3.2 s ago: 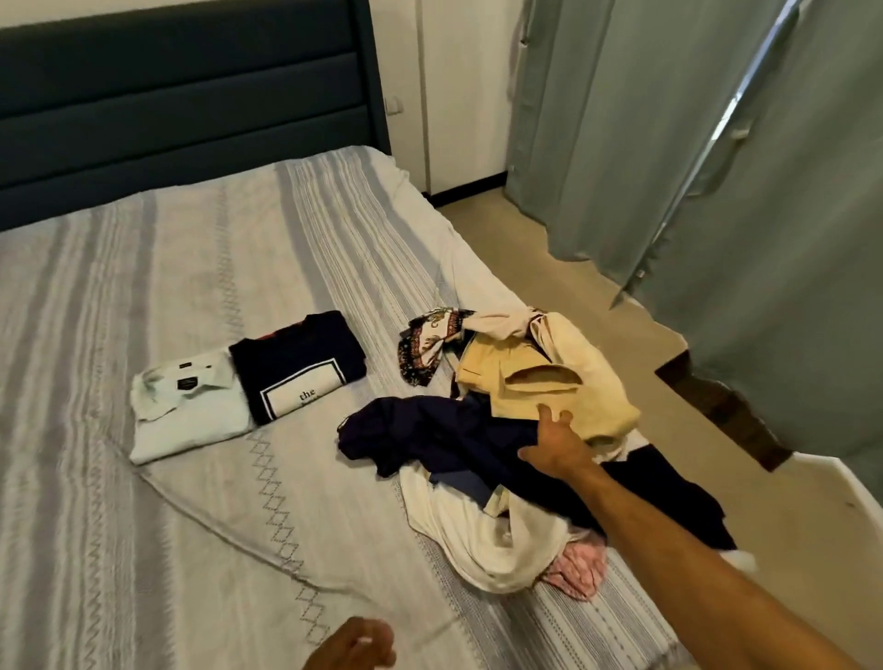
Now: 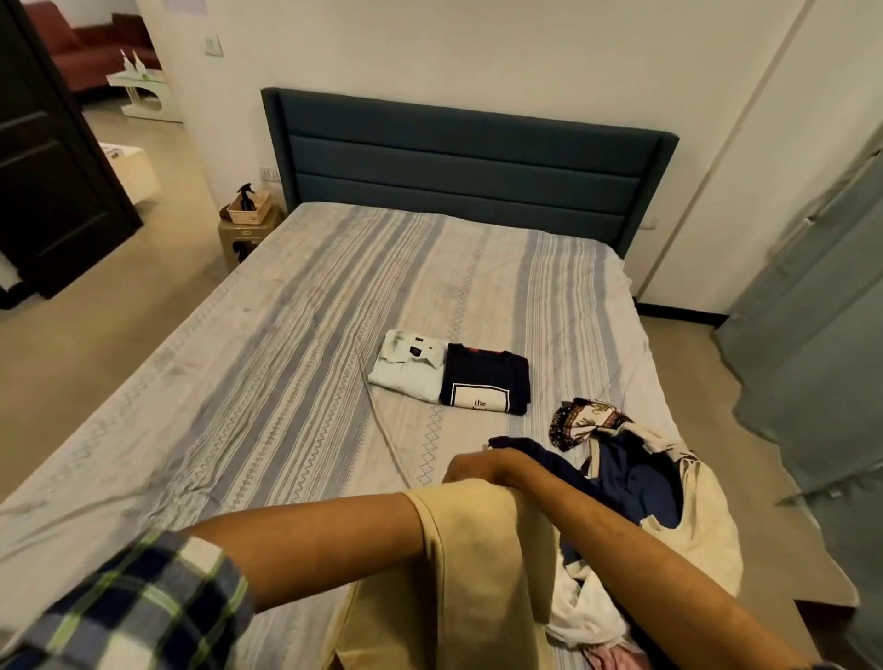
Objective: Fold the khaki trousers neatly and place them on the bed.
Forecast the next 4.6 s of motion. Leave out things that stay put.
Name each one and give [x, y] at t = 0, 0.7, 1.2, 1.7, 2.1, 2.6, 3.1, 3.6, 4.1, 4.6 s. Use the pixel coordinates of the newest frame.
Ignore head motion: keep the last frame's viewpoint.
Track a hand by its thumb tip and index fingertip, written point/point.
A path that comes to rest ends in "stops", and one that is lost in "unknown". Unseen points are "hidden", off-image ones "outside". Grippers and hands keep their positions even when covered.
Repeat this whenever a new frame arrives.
khaki trousers: hidden hidden hidden [560, 343] [594, 367] [617, 474] [548, 495] [560, 452] [669, 536] outside

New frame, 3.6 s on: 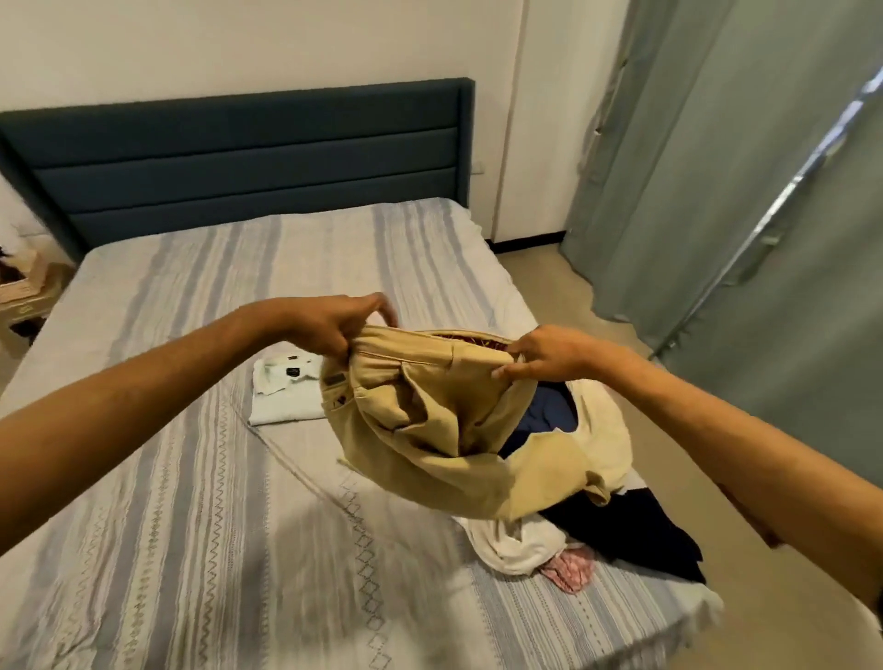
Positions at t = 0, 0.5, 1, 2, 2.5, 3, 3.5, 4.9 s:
khaki trousers: [441, 428] [533, 478] outside outside outside outside outside hidden
left hand: [342, 366]/[389, 337] [458, 306]/[507, 333] [599, 585]/[559, 488] outside outside outside unknown
right hand: [492, 378]/[521, 376] [745, 614]/[771, 589] unknown

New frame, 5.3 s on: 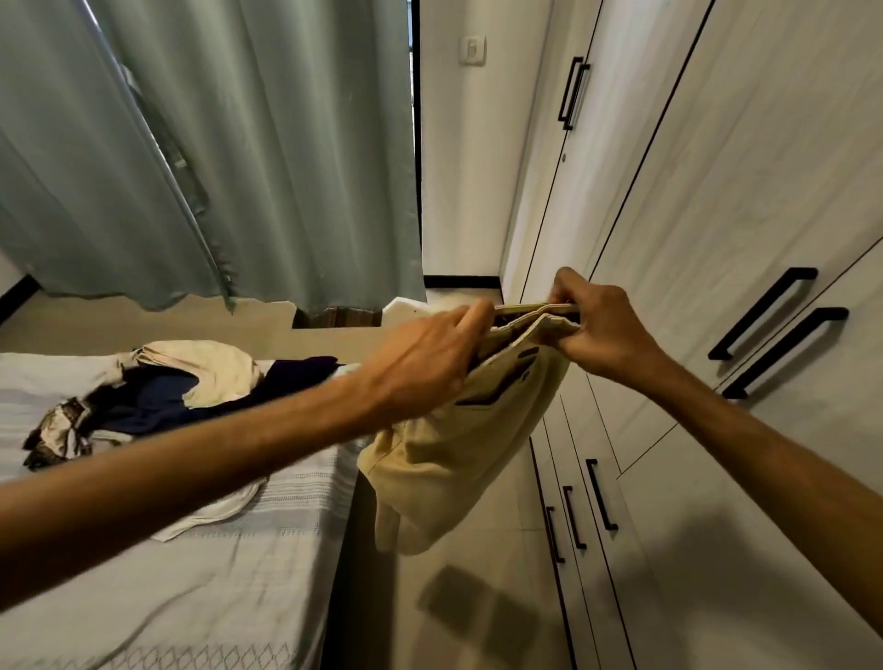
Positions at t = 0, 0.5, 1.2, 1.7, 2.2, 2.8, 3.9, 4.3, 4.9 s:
khaki trousers: [462, 428] [529, 375] [456, 411] [379, 380] [358, 334] [398, 298] outside outside outside
left hand: [497, 352]/[487, 337] [526, 452]/[514, 408] [452, 297]/[444, 296] [333, 423]/[290, 386] [350, 456]/[351, 426] [272, 569]/[279, 575] outside outside outside
right hand: [539, 339]/[542, 311] [546, 310]/[517, 313] [488, 288]/[489, 274] [345, 202]/[405, 195] outside outside outside outside/[104, 645] outside

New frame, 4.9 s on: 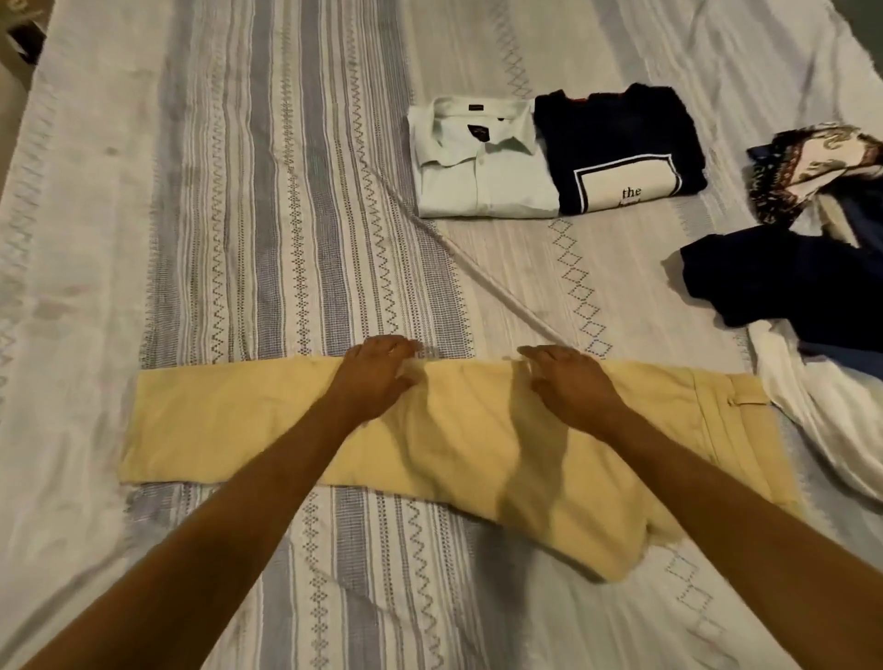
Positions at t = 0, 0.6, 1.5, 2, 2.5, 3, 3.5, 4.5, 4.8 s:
khaki trousers: [462, 435] [412, 437] [357, 439] [404, 428] [583, 440] [580, 438] [560, 442] [554, 444] [553, 448]
left hand: [417, 375]/[417, 353] [258, 390]/[259, 369] [150, 399]/[160, 412] [75, 311]/[105, 319] [475, 393]/[461, 376] [563, 471]/[552, 455] [406, 430]/[359, 409] [385, 425]/[369, 425] [422, 498]/[365, 405]
right hand: [535, 385]/[526, 357] [419, 374]/[425, 364] [274, 405]/[298, 367] [436, 465]/[458, 421] [526, 405]/[490, 423] [569, 437]/[558, 449] [560, 432]/[563, 439] [562, 421]/[558, 432] [536, 430]/[540, 421]

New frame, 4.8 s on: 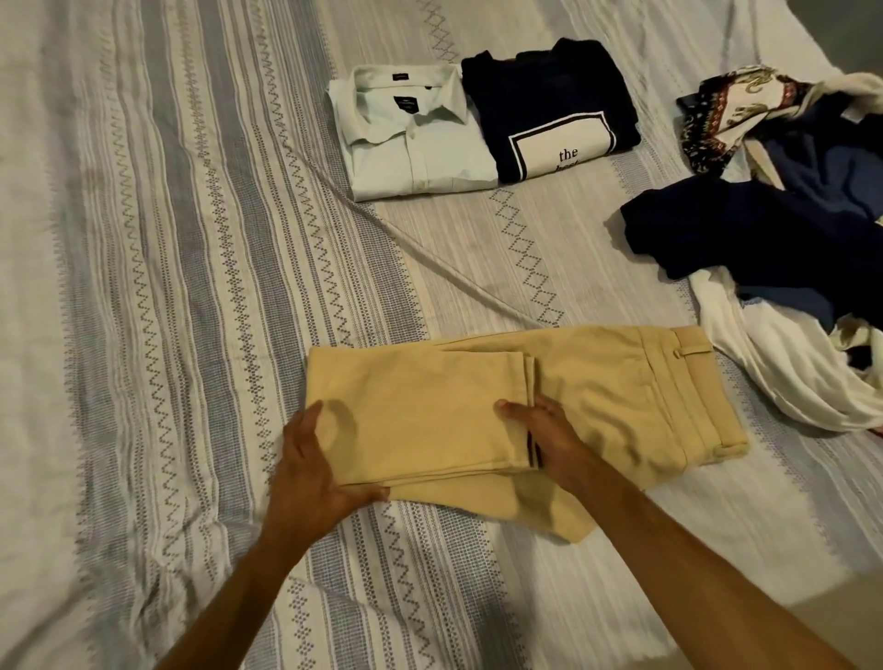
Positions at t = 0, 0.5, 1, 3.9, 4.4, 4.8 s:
khaki trousers: [513, 421] [525, 416] [516, 408] [579, 430] [576, 422] [597, 354]
left hand: [390, 490]/[321, 405] [375, 480]/[315, 432] [289, 468]/[296, 466] [636, 359]/[603, 341] [596, 402]/[559, 390] [625, 391]/[637, 351]
right hand: [496, 407]/[500, 396] [482, 399]/[474, 394] [465, 401]/[467, 398] [685, 425]/[632, 439] [715, 412]/[713, 394] [767, 357]/[764, 323]

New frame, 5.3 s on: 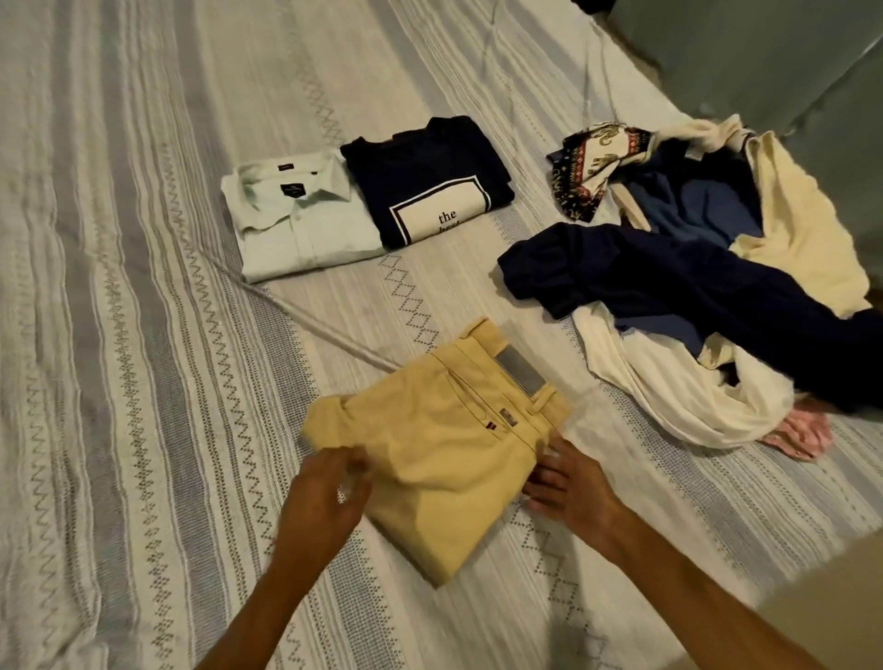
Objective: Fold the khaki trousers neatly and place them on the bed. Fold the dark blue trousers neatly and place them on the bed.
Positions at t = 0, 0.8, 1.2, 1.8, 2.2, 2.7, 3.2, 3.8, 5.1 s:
khaki trousers: [439, 449] [375, 387] [205, 304] [202, 327] [202, 327] [202, 327] [202, 327] [202, 327] hidden
dark blue trousers: [704, 293] [704, 293] [704, 293] [704, 293] [704, 293] [723, 290] [813, 186] hidden hidden
left hand: [374, 471]/[368, 448] [285, 376]/[287, 361] [122, 328]/[62, 286] [222, 428]/[185, 378] [415, 408]/[392, 364] [616, 307]/[611, 260] [623, 234]/[632, 212] unknown
right hand: [543, 435]/[530, 452] [344, 347]/[348, 325] [181, 284]/[226, 303] [325, 398]/[312, 366] [525, 377]/[514, 351] [742, 309]/[750, 292] outside unknown

